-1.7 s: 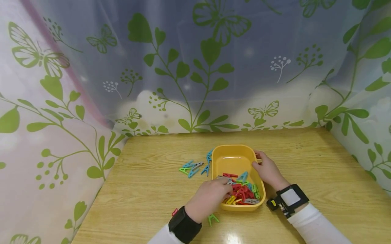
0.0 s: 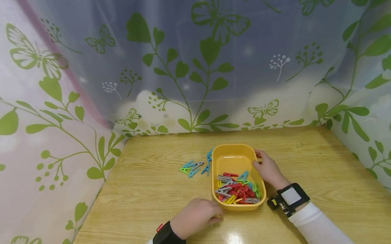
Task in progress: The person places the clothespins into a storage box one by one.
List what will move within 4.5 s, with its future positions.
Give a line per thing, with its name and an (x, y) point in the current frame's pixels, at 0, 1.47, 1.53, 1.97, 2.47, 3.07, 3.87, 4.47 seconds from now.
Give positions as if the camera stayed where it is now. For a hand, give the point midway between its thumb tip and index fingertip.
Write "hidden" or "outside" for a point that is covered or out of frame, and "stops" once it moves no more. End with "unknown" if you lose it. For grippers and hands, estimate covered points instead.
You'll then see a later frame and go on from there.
left hand: (220, 217) (211, 188) (213, 187) (225, 189) (229, 191) (231, 195) (209, 167) (187, 164)

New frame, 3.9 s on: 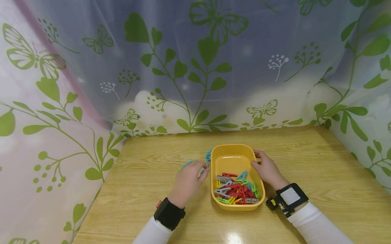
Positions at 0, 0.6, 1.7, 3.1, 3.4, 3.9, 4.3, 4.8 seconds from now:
left hand: (208, 168) (186, 165) (184, 173) (216, 178) (223, 184) (224, 189) (224, 189) (226, 192)

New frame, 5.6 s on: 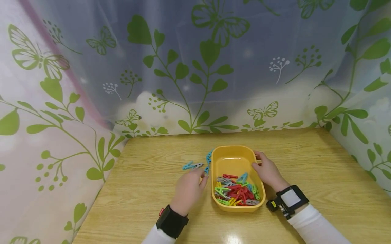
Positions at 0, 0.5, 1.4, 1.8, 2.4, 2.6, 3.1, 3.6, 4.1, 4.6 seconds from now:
blue clothespin: (207, 169) (207, 169) (207, 169) (206, 171) (204, 162) (208, 161) (223, 171) (226, 177) stops
left hand: (206, 176) (195, 173) (202, 174) (202, 172) (200, 166) (204, 165) (217, 174) (220, 178) stops

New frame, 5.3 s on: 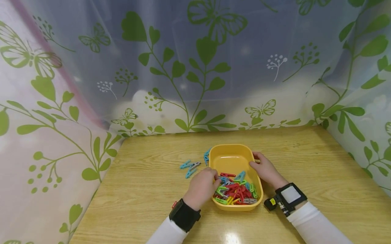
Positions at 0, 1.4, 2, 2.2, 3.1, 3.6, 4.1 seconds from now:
teal clothespin: (207, 154) (207, 154) (207, 152) (207, 152) hidden hidden (215, 146)
left hand: (218, 179) (201, 157) (210, 152) (210, 152) (210, 152) (206, 150) (214, 147)

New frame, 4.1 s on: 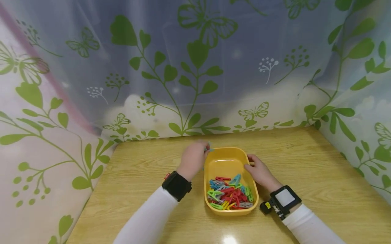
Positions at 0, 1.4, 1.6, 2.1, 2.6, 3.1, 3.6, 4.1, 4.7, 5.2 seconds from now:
teal clothespin: (210, 150) (225, 187) (225, 187) (225, 187) (225, 187) (225, 187) (225, 187) (225, 187) (225, 187) hidden
blue clothespin: (201, 165) (201, 165) (201, 165) (201, 165) (201, 165) (201, 167) (197, 164) (201, 155) hidden hidden
left hand: (209, 151) (228, 184) (225, 180) (204, 158) (201, 162) (202, 167) (198, 163) (202, 154) (219, 172) (221, 177)

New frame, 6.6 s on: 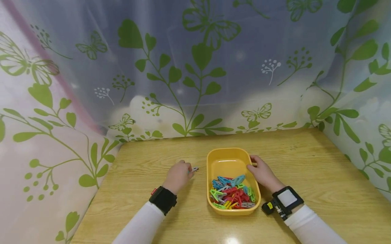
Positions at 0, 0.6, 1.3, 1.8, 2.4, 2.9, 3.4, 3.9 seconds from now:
teal clothespin: hidden hidden hidden hidden (220, 174) (225, 180) stops
left hand: (193, 172) (191, 176) (190, 172) (200, 167) (220, 179) (226, 186) stops

